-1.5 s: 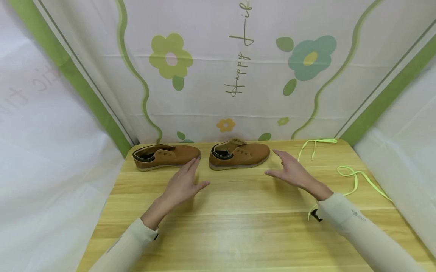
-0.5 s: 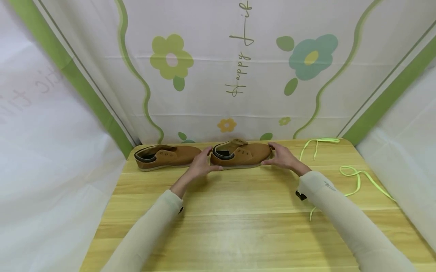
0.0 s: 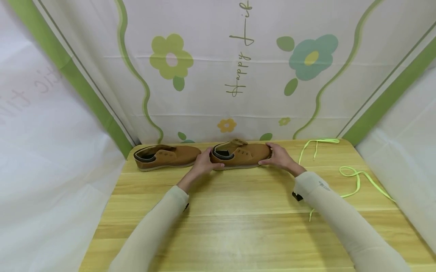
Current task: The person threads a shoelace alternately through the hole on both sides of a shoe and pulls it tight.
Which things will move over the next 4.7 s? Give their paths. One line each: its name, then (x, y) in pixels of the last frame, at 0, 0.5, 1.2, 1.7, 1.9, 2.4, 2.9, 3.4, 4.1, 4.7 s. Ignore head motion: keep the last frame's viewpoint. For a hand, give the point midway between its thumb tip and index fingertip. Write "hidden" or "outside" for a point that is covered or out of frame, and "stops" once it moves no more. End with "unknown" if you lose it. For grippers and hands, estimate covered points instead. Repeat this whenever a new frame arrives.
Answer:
brown leather shoe: (241, 155) (241, 155) (238, 163) (237, 176) (236, 182) (235, 195) (235, 198) stops
left hand: (219, 156) (218, 156) (215, 164) (212, 179) (211, 186) (210, 199) (210, 204) (210, 201) (218, 195) (230, 197)
right hand: (264, 153) (263, 153) (263, 161) (263, 176) (263, 182) (264, 195) (263, 199) (263, 199) (282, 200) (307, 209)

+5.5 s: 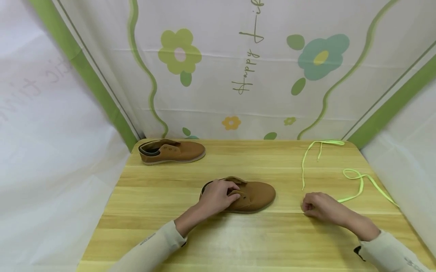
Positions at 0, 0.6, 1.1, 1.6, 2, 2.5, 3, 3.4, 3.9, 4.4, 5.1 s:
neon green shoelace: (360, 178) (351, 183) (336, 193) (327, 196) (324, 197) (322, 198) (319, 197) (319, 197) (320, 197) (318, 198) (307, 201)
right hand: (306, 215) (290, 205) (274, 205) (258, 205) (253, 205) (250, 205) (248, 202) (247, 200) (245, 203) (245, 203) (248, 190)

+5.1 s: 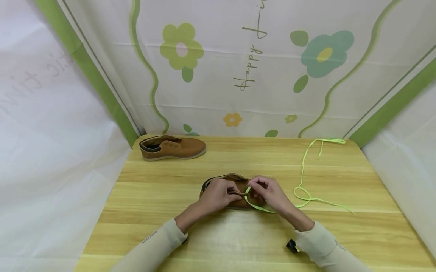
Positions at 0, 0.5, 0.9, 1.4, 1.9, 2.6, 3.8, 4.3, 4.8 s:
neon green shoelace: (308, 199) (272, 213) (271, 210) (265, 206) (260, 205) (254, 194) (253, 200) stops
left hand: (241, 199) (242, 199) (241, 200) (241, 200) (241, 200) (241, 200) (239, 181) stops
right hand: (249, 187) (262, 179) (274, 176) (288, 171) (305, 168) (325, 168) (301, 171) (282, 180) (267, 184)

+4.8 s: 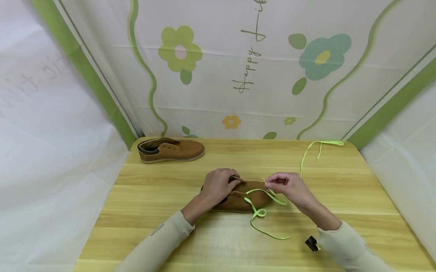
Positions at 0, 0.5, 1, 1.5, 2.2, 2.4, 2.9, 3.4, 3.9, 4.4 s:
neon green shoelace: (253, 203) (253, 204) (253, 205) (253, 204) (252, 204) (252, 204) (252, 204) (252, 202) (251, 198) (248, 190)
right hand: (266, 186) (257, 189) (252, 187) (248, 185) (246, 180) (244, 181) (242, 182) (241, 182) (261, 161) (288, 154)

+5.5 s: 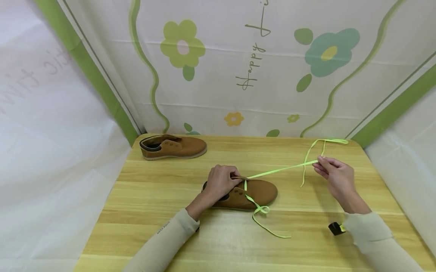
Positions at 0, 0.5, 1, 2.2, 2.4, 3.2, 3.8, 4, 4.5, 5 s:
neon green shoelace: (249, 179) (248, 179) (248, 179) (246, 183) (246, 184) (244, 200) (240, 205) stops
left hand: (242, 181) (242, 181) (242, 180) (238, 191) (239, 193) (239, 193) (239, 193) (238, 193) (237, 197) (237, 197)
right hand: (321, 159) (328, 159) (319, 157) (277, 177) (269, 186) (250, 203) (245, 202) (245, 200) (243, 195) (240, 198)

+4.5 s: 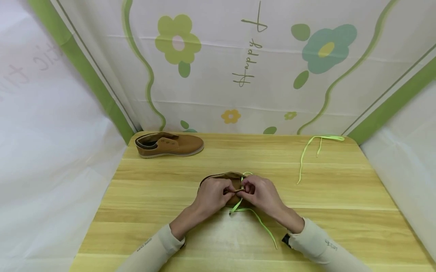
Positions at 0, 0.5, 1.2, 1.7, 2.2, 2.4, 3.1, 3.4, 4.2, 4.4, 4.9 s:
neon green shoelace: (238, 205) (237, 205) (240, 200) (242, 197) (244, 190) (244, 187) (244, 185) (244, 185) (243, 185) (243, 185) (243, 188)
right hand: (240, 193) (237, 196) (237, 194) (245, 181) (269, 164) (275, 162) (296, 157) (300, 154) (299, 150) (290, 156) (255, 187)

